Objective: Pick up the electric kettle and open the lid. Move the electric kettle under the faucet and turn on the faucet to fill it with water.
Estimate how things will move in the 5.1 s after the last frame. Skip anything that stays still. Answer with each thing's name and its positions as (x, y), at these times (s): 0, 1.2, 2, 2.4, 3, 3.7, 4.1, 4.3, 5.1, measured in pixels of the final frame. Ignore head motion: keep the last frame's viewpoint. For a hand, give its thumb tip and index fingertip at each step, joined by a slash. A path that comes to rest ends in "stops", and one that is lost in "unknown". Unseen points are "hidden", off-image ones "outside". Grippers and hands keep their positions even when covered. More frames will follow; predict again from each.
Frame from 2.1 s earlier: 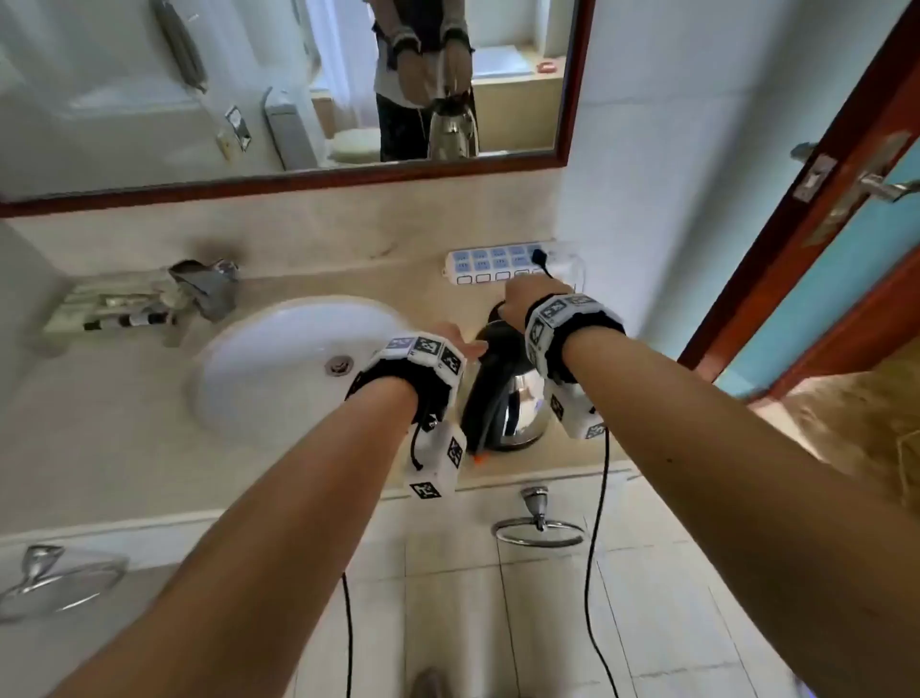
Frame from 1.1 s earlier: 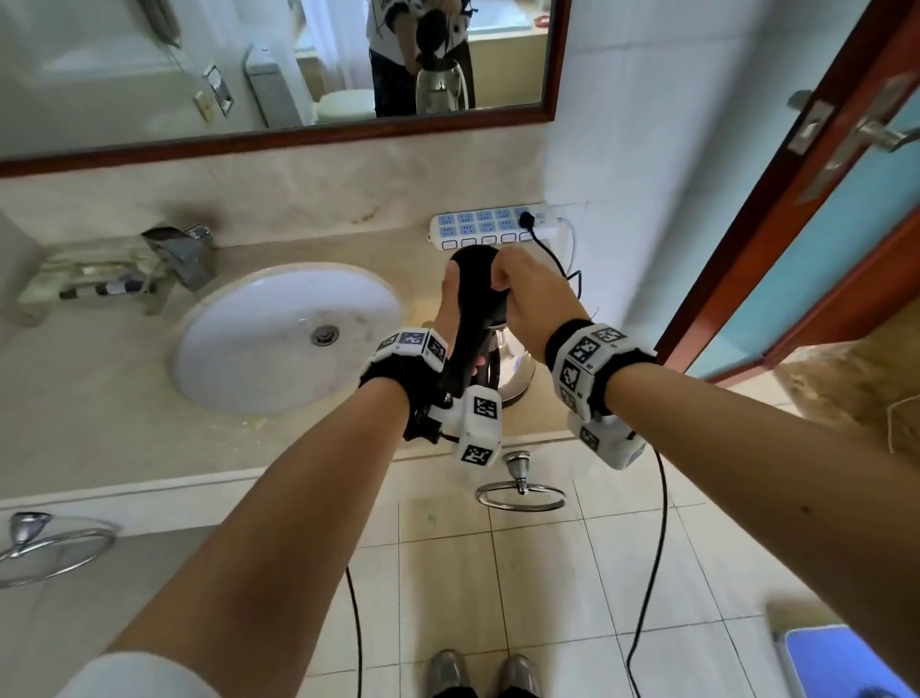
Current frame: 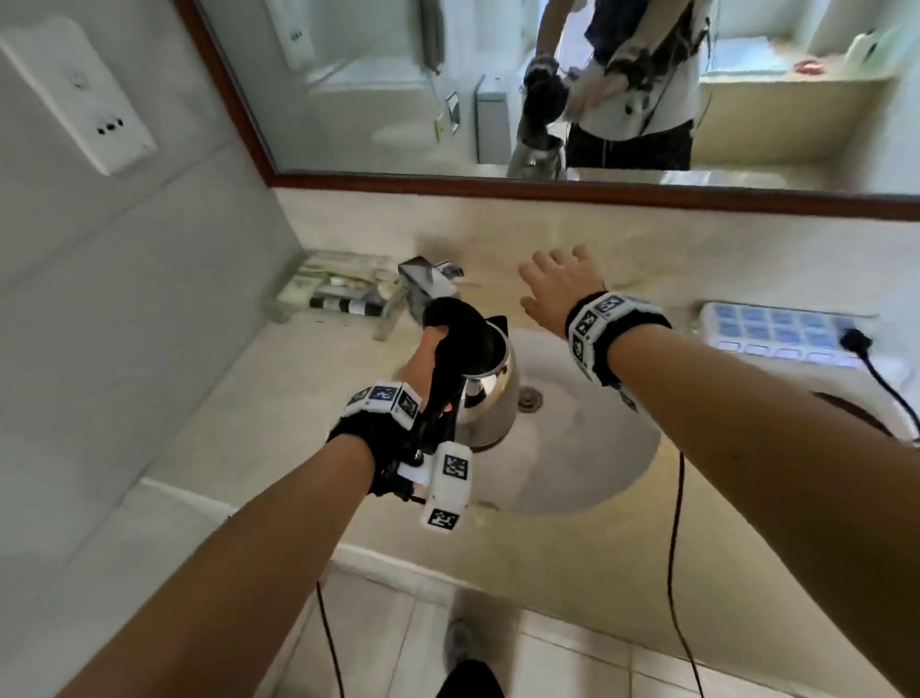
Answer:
steel electric kettle with black lid and handle: (477, 377) (438, 331) stops
left hand: (448, 329)/(449, 347) (418, 289)/(429, 317) (420, 295)/(429, 314) (420, 295)/(429, 319) (421, 294)/(432, 321) (424, 293)/(430, 315) (419, 290)/(425, 313) (421, 283)/(424, 309) (423, 300)/(423, 307)
right hand: (522, 293)/(525, 266) (488, 301)/(460, 267) (488, 295)/(461, 262) (483, 286)/(461, 263) (486, 285)/(466, 265) (490, 293)/(466, 265) stops

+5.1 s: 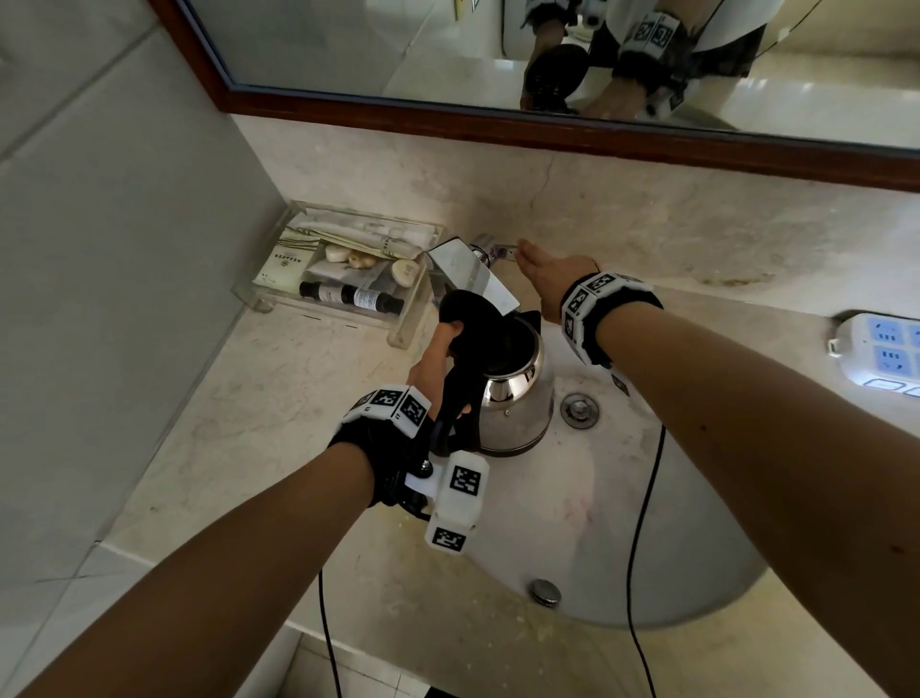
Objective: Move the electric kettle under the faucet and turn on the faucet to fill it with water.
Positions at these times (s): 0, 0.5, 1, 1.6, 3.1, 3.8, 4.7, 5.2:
left hand: (472, 330)/(469, 334) (469, 318)/(472, 331) (486, 338)/(474, 349) (488, 368)/(482, 346) (483, 364)/(464, 338) (483, 381)/(460, 323) (473, 352)/(464, 319) (486, 361)/(464, 320)
right hand: (552, 303)/(517, 247) (547, 301)/(516, 247) (542, 296)/(517, 246) (532, 280)/(519, 248) (543, 294)/(517, 248) (547, 300)/(517, 247) stops

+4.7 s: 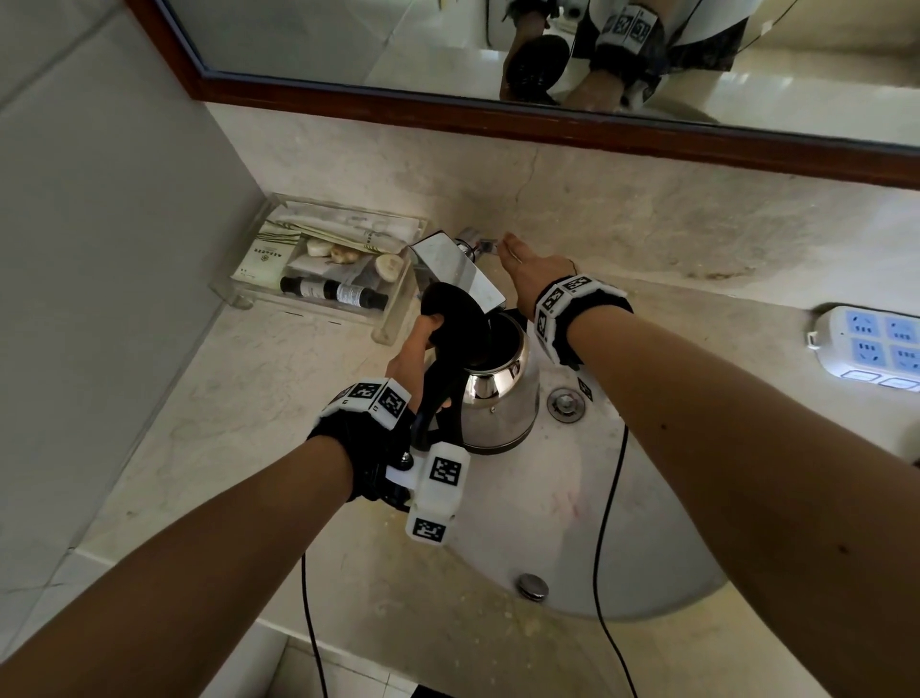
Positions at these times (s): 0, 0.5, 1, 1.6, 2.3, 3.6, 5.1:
left hand: (459, 348)/(449, 314) (472, 357)/(449, 316) (467, 358)/(445, 319) (444, 323)/(449, 336) (443, 319)/(447, 333) (457, 333)/(437, 322) (461, 341)/(440, 322)

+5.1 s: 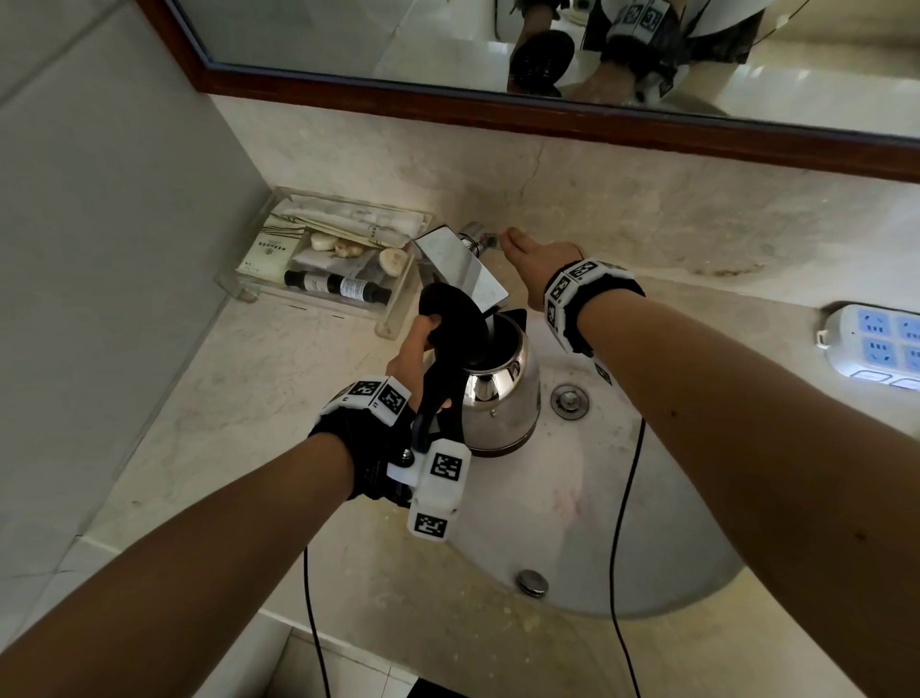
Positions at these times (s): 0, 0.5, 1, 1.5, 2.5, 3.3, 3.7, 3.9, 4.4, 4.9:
left hand: (463, 336)/(442, 317) (436, 314)/(439, 331) (445, 319)/(437, 319) (466, 365)/(440, 313) (476, 359)/(461, 346) (464, 353)/(445, 314) (468, 369)/(449, 316) (473, 368)/(451, 327) (468, 368)/(443, 317) (465, 340)/(446, 327)

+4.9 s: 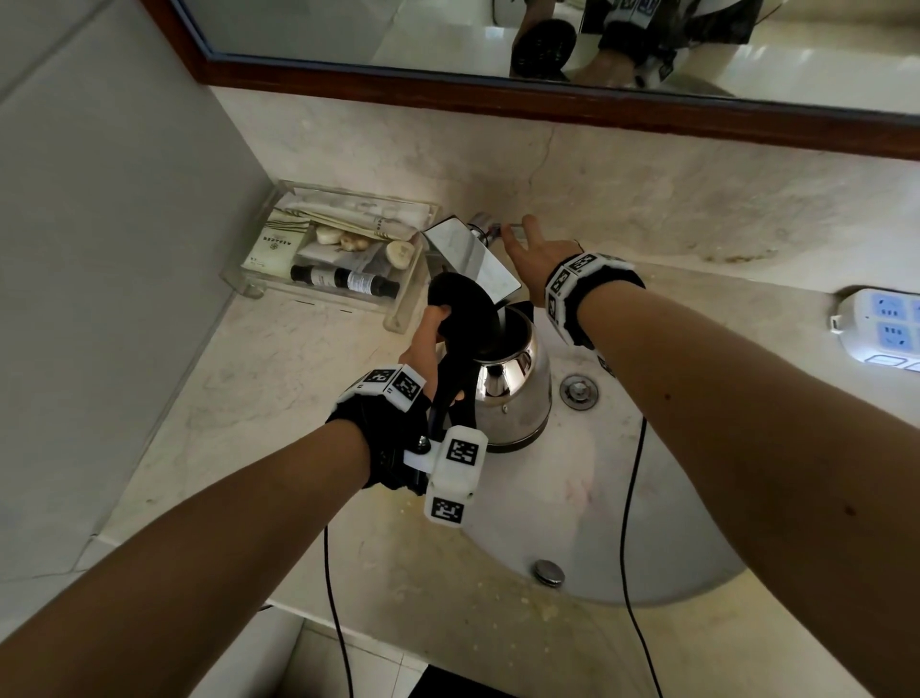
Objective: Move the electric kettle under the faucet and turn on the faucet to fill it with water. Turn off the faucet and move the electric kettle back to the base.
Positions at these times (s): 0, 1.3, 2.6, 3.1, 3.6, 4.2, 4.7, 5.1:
steel electric kettle with black lid and handle: (496, 371) (495, 371) (499, 385) (502, 396) (530, 407) (887, 536) outside outside
left hand: (478, 332)/(457, 320) (475, 342)/(447, 299) (454, 323)/(458, 335) (476, 328)/(479, 346) (512, 354)/(516, 382) outside outside outside
right hand: (536, 283)/(508, 228) (535, 280)/(513, 222) (537, 324)/(541, 319) (528, 328)/(523, 302) (564, 342)/(554, 313) outside outside outside

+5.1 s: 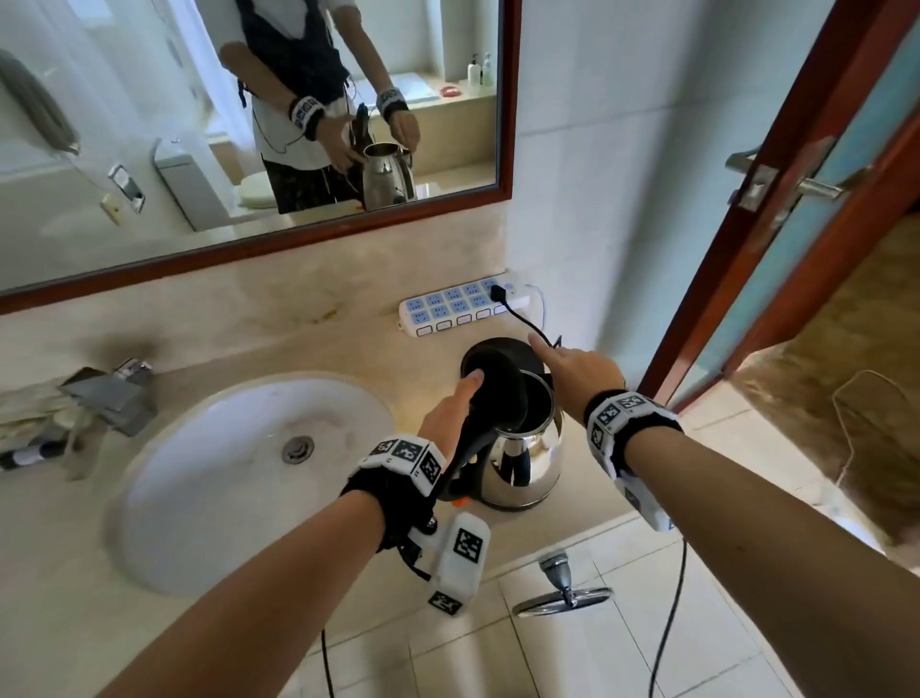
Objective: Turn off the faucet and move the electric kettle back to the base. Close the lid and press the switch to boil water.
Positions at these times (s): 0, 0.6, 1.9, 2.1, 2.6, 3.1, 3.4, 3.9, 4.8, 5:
steel electric kettle with black lid and handle: (513, 439) (507, 445) (538, 436) (537, 437) (538, 436) (538, 428) (534, 418) (531, 398) (504, 319) (496, 324)
left hand: (480, 369)/(476, 399) (475, 466)/(470, 403) (573, 517)/(577, 437) (565, 518)/(584, 453) (597, 509)/(573, 480) (588, 483)/(562, 461) (565, 471)/(552, 481) (560, 443)/(554, 444) (531, 329)/(525, 349) (520, 337)/(513, 357)
right hand: (545, 372)/(529, 329) (531, 428)/(524, 382) (587, 412)/(544, 369) (578, 415)/(545, 369) (554, 405)/(550, 365) (551, 397)/(565, 357) (538, 389)/(553, 352) (543, 363)/(551, 333) (511, 284)/(520, 262) (500, 290)/(508, 267)

